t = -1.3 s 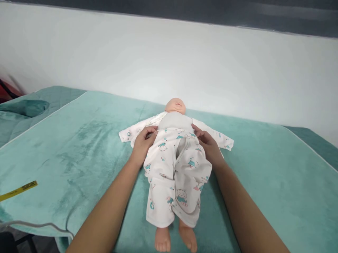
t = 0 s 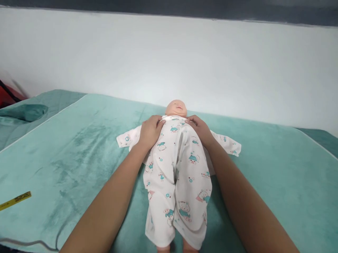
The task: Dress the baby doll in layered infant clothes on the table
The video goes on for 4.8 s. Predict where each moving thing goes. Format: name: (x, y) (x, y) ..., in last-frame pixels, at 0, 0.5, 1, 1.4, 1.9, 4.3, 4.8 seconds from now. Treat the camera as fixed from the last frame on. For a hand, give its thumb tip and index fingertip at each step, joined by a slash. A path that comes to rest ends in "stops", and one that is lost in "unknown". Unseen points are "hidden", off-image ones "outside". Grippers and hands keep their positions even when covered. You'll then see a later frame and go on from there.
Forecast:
white printed baby pants: (177, 176) (178, 176) (177, 173) (178, 173) (185, 177) (178, 172) (177, 176)
left hand: (164, 121)/(164, 123) (161, 118)/(161, 119) (156, 128)/(162, 125) (156, 145)/(159, 145) (167, 149)/(169, 143) unknown
right hand: (186, 121)/(188, 125) (186, 119)/(189, 123) (197, 134)/(196, 133) (194, 144)/(189, 142) (194, 146)/(190, 141) (190, 140)/(191, 144) (191, 142)/(191, 144)

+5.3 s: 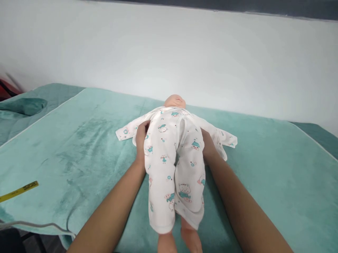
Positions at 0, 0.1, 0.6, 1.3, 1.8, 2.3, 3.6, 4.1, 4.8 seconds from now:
white printed baby pants: (175, 166) (172, 165) (174, 165) (173, 163) (173, 168) (175, 179) (182, 187) (181, 193) (176, 180)
right hand: (190, 135)/(186, 133) (191, 134)/(186, 132) (188, 116)/(187, 116) (190, 120)/(191, 120) (173, 229)/(166, 224) outside outside outside (205, 182)/(196, 174)

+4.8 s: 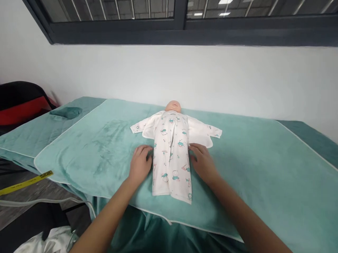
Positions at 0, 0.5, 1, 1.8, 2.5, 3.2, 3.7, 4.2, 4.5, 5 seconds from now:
left hand: (150, 156)/(154, 152) (162, 142)/(165, 134) (162, 143)/(164, 140) (135, 140)/(133, 135) (145, 136)/(141, 135) (141, 137)/(139, 136) (140, 137)/(139, 134) (140, 137)/(141, 133) stops
right hand: (192, 156)/(186, 151) (184, 149)/(180, 149) (184, 151)/(180, 153) (186, 153)/(182, 157) (207, 143)/(209, 141) (169, 130)/(168, 134) (159, 116)/(163, 116) (162, 115)/(165, 115) (161, 115)/(158, 113) (159, 113)/(157, 115)

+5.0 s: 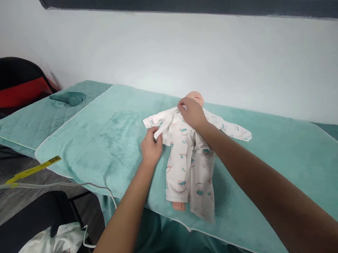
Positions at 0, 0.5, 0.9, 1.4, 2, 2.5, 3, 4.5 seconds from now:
white printed baby pants: (191, 167) (190, 163) (190, 160) (189, 163) (186, 167) (185, 167) (189, 175) (189, 175)
white printed baby shirt: (190, 129) (191, 129) (191, 129) (191, 129) (191, 129) (191, 129) (190, 129) (197, 132)
left hand: (159, 136)/(159, 130) (159, 153)/(161, 152) (177, 211)/(176, 193) (174, 206)/(177, 196) (173, 216)/(177, 207) (196, 210)/(205, 204) (160, 139)/(155, 134) (188, 148)/(199, 147)
right hand: (181, 106)/(178, 108) (193, 216)/(185, 215) (188, 206)/(182, 206) (190, 211)/(186, 215) (213, 220)/(206, 209) (208, 235)/(197, 231) (230, 165)/(225, 165) (206, 108)/(200, 107)

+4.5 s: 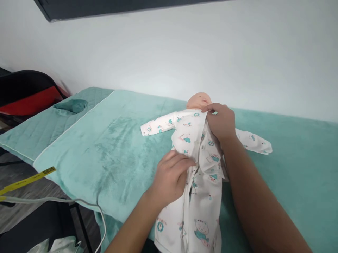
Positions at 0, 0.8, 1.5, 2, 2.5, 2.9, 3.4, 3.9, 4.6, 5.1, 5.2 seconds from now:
left hand: (186, 168)/(198, 168) (198, 112)/(200, 114) (202, 108)/(204, 111) (203, 109)/(202, 109) (204, 108)/(201, 108) (199, 112)/(201, 106) (204, 107)/(202, 110) (198, 112)/(200, 112) (199, 115)/(200, 112) (199, 114)/(199, 112) (200, 111)/(198, 109)
right hand: (210, 115)/(202, 114) (206, 118)/(206, 122) (208, 109)/(207, 110) (207, 111)/(204, 110) (203, 115)/(198, 116) (207, 110)/(204, 112) (202, 114)/(203, 111) stops

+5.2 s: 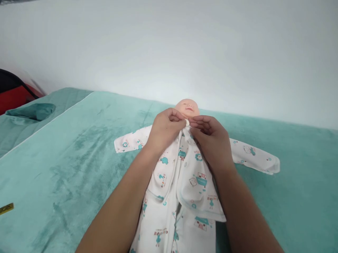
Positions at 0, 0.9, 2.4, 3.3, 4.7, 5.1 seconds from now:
left hand: (187, 124)/(184, 121) (185, 126)/(182, 119) (184, 140)/(182, 144) (184, 135)/(180, 137) (177, 146)/(179, 140) (180, 143)/(176, 138)
right hand: (192, 129)/(192, 121) (188, 128)/(190, 122) (189, 145)/(204, 156) (185, 139)/(195, 155) (179, 147)/(187, 144) (182, 142)/(188, 142)

